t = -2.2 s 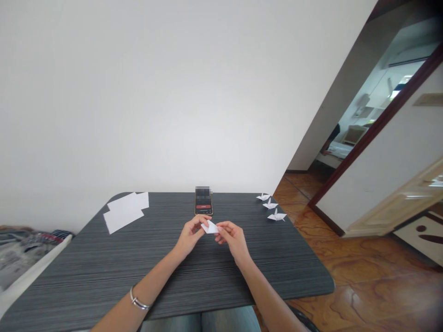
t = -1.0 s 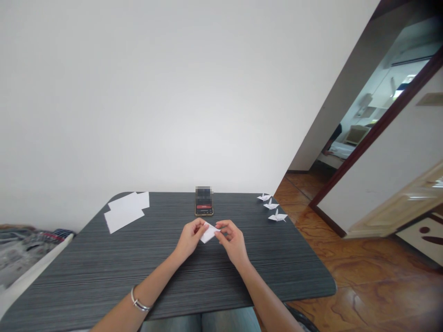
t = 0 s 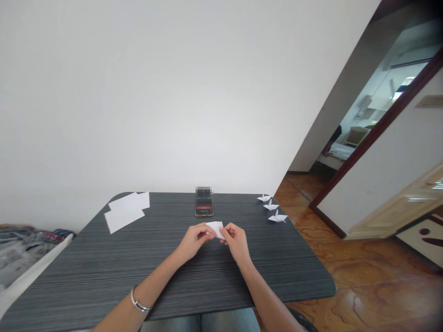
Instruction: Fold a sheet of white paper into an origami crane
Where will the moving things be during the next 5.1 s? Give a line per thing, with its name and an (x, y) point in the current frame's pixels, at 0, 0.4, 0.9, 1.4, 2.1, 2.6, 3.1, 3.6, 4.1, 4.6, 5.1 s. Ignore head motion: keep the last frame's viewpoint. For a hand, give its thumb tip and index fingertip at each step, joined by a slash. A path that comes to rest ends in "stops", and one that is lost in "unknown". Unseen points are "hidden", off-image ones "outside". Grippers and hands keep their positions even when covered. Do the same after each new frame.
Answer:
left hand: (214, 236)/(216, 238) (214, 236)/(216, 241) (214, 236)/(216, 231) (215, 235)/(217, 231) (214, 235)/(217, 229) (216, 243)/(216, 220) (215, 236)/(218, 221) (211, 226)/(218, 222) (213, 230)/(219, 223) (216, 241)/(219, 224) (213, 230)/(220, 225)
right hand: (220, 227)/(223, 236) (222, 227)/(225, 236) (222, 226)/(219, 230) (222, 230)/(219, 224) (217, 235)/(215, 229) stops

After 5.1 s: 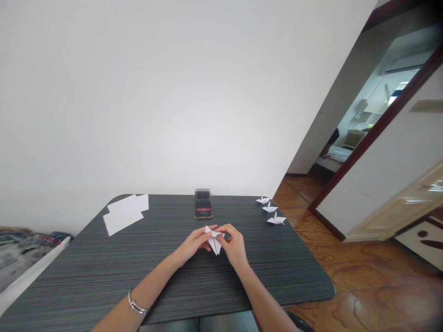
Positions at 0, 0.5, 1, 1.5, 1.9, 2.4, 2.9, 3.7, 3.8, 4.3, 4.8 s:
partly folded white origami paper: (215, 240) (213, 238) (216, 238) (219, 235) (218, 235) (216, 235) (216, 233) (214, 232) (213, 232) (212, 230) (209, 234)
left hand: (212, 232)/(219, 227) (213, 234)/(216, 231) (210, 232)/(208, 233) (211, 236)/(210, 239) (209, 237)/(212, 241) (216, 246)/(213, 238) (213, 241)/(215, 236) (206, 235)/(208, 235) (206, 234)/(208, 234) (207, 234)/(212, 226) (208, 231)/(210, 224)
right hand: (217, 235)/(216, 234) (218, 233)/(217, 239) (218, 231)/(216, 232) (218, 230)/(217, 228) (217, 234)/(216, 227) (217, 237)/(219, 226) (216, 238)/(217, 226) (218, 238)/(215, 231) (217, 238)/(214, 231) (215, 237)/(215, 222) (209, 240)/(212, 236)

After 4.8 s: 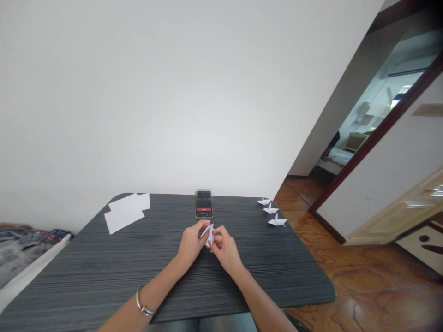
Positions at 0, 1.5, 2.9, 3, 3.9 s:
right hand: (210, 241)/(212, 237) (213, 235)/(215, 228) (219, 232)/(216, 228) stops

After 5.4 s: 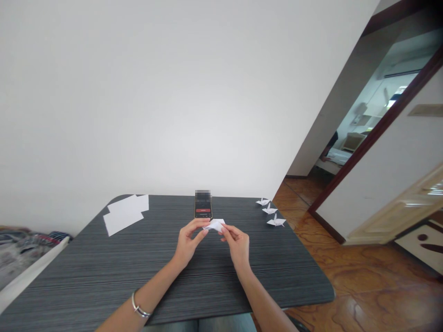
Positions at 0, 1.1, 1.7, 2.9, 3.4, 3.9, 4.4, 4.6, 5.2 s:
left hand: (207, 230)/(211, 225) (203, 226)/(209, 219) (204, 227)/(211, 221) (215, 238)/(215, 215) (214, 233)/(213, 213) (209, 233)/(210, 223) (208, 232)/(212, 224) (207, 233)/(212, 227) (207, 232)/(209, 231)
right hand: (223, 229)/(220, 225) (222, 230)/(218, 225) (222, 229)/(218, 225) (218, 232)/(216, 226) (215, 236)/(213, 227) (223, 235)/(218, 226) stops

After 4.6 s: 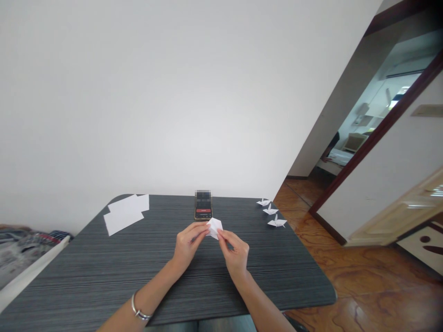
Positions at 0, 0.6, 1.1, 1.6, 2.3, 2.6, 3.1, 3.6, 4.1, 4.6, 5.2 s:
right hand: (222, 237)/(216, 231) (221, 236)/(216, 231) (222, 234)/(219, 229) (226, 232)/(223, 227) stops

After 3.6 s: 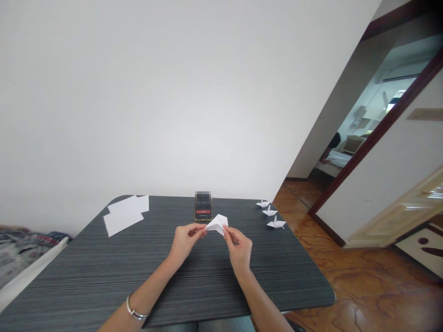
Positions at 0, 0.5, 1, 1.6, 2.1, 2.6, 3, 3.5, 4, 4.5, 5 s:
left hand: (206, 231)/(207, 227) (208, 233)/(208, 222) (209, 232)/(211, 230) (207, 232)/(212, 228) (208, 233)/(210, 233) (208, 232)/(210, 228) (208, 231)/(209, 230) (208, 234)/(209, 231) (209, 233)/(209, 233) (211, 234)/(207, 233) (209, 233)/(205, 238)

